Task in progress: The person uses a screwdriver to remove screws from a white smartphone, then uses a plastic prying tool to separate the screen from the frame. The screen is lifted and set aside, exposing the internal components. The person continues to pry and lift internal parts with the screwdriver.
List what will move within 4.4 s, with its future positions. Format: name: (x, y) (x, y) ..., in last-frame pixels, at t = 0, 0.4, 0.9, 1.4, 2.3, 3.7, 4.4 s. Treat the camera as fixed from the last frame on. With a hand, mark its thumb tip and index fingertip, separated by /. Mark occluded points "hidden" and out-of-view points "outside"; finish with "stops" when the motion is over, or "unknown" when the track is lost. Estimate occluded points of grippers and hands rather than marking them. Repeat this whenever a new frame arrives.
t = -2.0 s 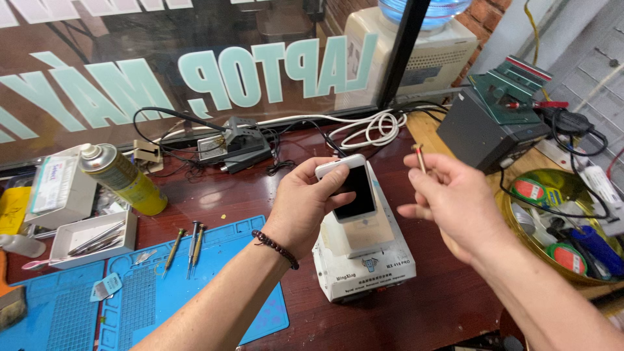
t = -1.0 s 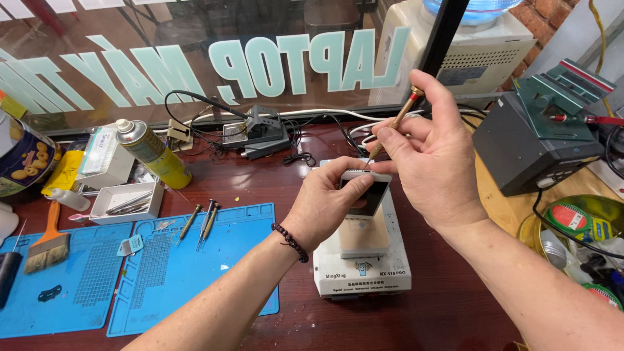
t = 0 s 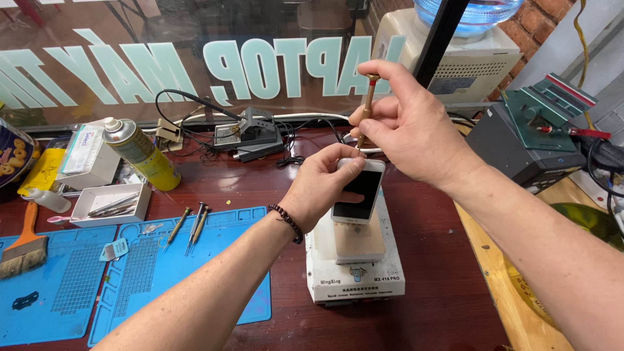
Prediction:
brass screwdriver with red band: (367, 110) (368, 109) (372, 111) (371, 110) (370, 113) (370, 118) (386, 145)
right hand: (360, 122)/(357, 69) (362, 115)/(359, 70) (362, 113)/(365, 74) (362, 102)/(365, 72) (360, 102)/(360, 72) (361, 126)/(359, 80) (375, 156)/(373, 135)

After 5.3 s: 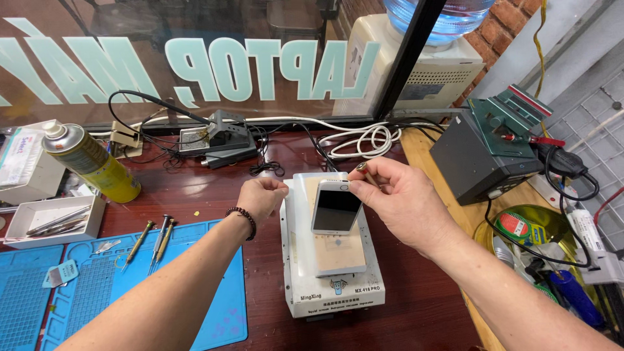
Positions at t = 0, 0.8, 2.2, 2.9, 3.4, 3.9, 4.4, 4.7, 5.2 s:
white smartphone: (336, 207) (336, 209) (343, 194) (337, 204) (337, 204) (337, 204) (338, 204) (337, 202) (335, 198)
brass screwdriver with red band: (371, 178) (369, 183) (382, 161) (392, 138) (378, 133) (376, 133) (377, 133) (370, 129) (353, 117)
left hand: (287, 190)/(286, 193) (290, 201)/(291, 196) (310, 235)/(302, 235) (343, 183)/(344, 178) (348, 181)/(351, 176) (348, 179)/(351, 175) (348, 178)/(351, 174) (346, 178)/(350, 173) (347, 162)/(348, 163)
right hand: (352, 185)/(350, 184) (351, 191)/(349, 190) (361, 163)/(359, 167) (401, 124)/(391, 114) (379, 121)/(386, 83) (377, 120)/(384, 86) (379, 120)/(386, 85) (365, 123)/(372, 81) (347, 121)/(345, 74)

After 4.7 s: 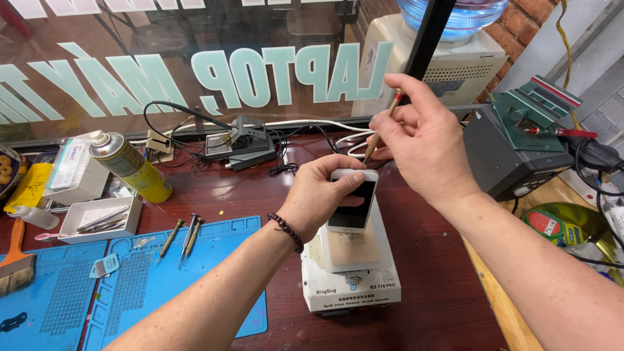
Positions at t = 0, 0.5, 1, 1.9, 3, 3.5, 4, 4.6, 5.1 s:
brass screwdriver with red band: (382, 127) (365, 115) (371, 114) (366, 114) (365, 117) (366, 117) (365, 113) (368, 115) (369, 117)
left hand: (361, 176)/(365, 171) (361, 161)/(363, 162) (360, 164)/(362, 163) (361, 161)/(361, 162) (359, 163)/(360, 163) (359, 163)/(361, 163) (359, 165)/(360, 160) (358, 164)/(362, 161) (355, 160)/(361, 161)
right hand: (376, 121)/(383, 80) (359, 120)/(356, 74) (365, 118)/(362, 79) (356, 113)/(356, 81) (357, 113)/(353, 86) (355, 120)/(359, 82) (355, 110)/(354, 78) (360, 111)/(357, 81) (366, 112)/(364, 76)

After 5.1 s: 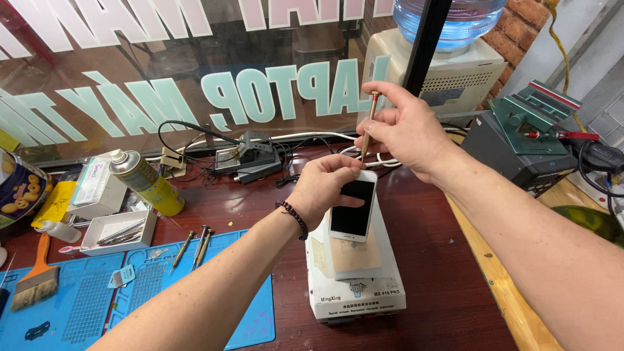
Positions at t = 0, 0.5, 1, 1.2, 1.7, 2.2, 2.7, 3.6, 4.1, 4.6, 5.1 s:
white smartphone: (352, 207) (352, 208) (353, 207) (353, 208) (354, 206) (354, 207) (357, 206) (355, 231) (358, 222) stops
brass screwdriver with red band: (369, 127) (387, 126) (382, 143) (378, 155) (387, 165) (386, 166) (386, 162) (380, 179) (259, 210) (244, 268) (243, 260)
left hand: (357, 169)/(363, 170) (362, 166)/(362, 172) (362, 165)/(362, 171) (360, 164)/(360, 170) (299, 199)/(296, 200) (321, 215)/(321, 209) (340, 212)/(340, 211) (348, 196)/(344, 200) (287, 197)/(285, 197) (254, 257)/(249, 250) (138, 285)/(129, 273)
right hand: (364, 122)/(362, 89) (388, 121)/(397, 92) (380, 160)/(369, 143) (368, 169)/(362, 153) (376, 171)/(371, 149) (376, 174)/(373, 153) (378, 169)/(376, 147) (391, 181)/(386, 147) (287, 236)/(281, 162) (284, 243)/(278, 221) (270, 230)/(264, 222)

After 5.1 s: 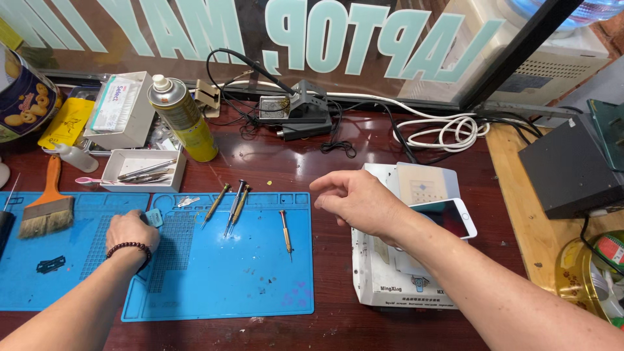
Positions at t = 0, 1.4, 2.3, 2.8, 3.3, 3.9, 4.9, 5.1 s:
white smartphone: (439, 219) (404, 219) (418, 224) (418, 218) (420, 204) stops
blue-handled prying tool: (152, 218) (485, 219) (516, 208) (513, 225) (514, 214) (509, 210) (498, 192) (518, 216)
left hand: (151, 226)/(141, 212) (360, 214)/(356, 218) (386, 236)/(364, 206) (391, 226)/(383, 208) (408, 193)/(394, 191) (413, 194)/(393, 193) (412, 195)/(396, 186) (413, 194)/(397, 187)
right hand: (321, 201)/(310, 191) (448, 206)/(443, 205) (458, 200)/(457, 189) (456, 212)/(450, 198) (457, 199)/(453, 185) (451, 200)/(448, 186) (443, 184)/(438, 174) (451, 201)/(444, 186)

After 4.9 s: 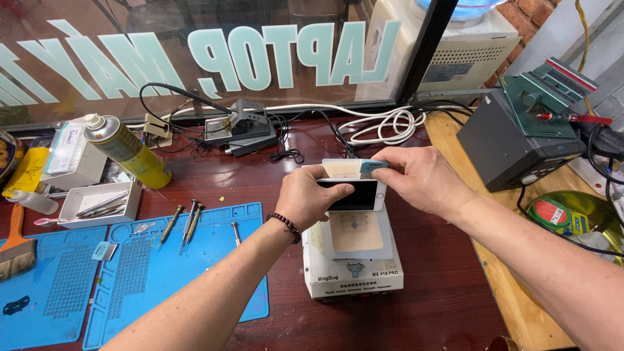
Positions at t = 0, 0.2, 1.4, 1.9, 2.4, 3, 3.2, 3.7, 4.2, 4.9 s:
white smartphone: (351, 195) (351, 195) (350, 195) (355, 195) (354, 196) (353, 196) (354, 196) (349, 189) (363, 184) (353, 203)
blue-handled prying tool: (371, 169) (373, 184) (356, 172) (361, 161) (370, 177) (369, 175) (368, 167) (422, 140) (369, 185) (367, 177)
left hand: (352, 188)/(341, 183) (353, 187)/(341, 183) (354, 190)/(337, 192) (354, 193)/(337, 192) (354, 192)/(339, 190) (351, 193)/(339, 187) (352, 194)/(340, 187) (345, 184)/(336, 186) (339, 171)/(345, 160) (325, 176)/(334, 180)
right hand: (376, 174)/(372, 165) (381, 187)/(372, 174) (358, 178)/(356, 168) (364, 168)/(358, 160) (374, 182)/(367, 171) (371, 181)/(367, 169) (372, 177)/(371, 168) (419, 142)/(411, 142) (376, 193)/(374, 182) (371, 184)/(364, 169)

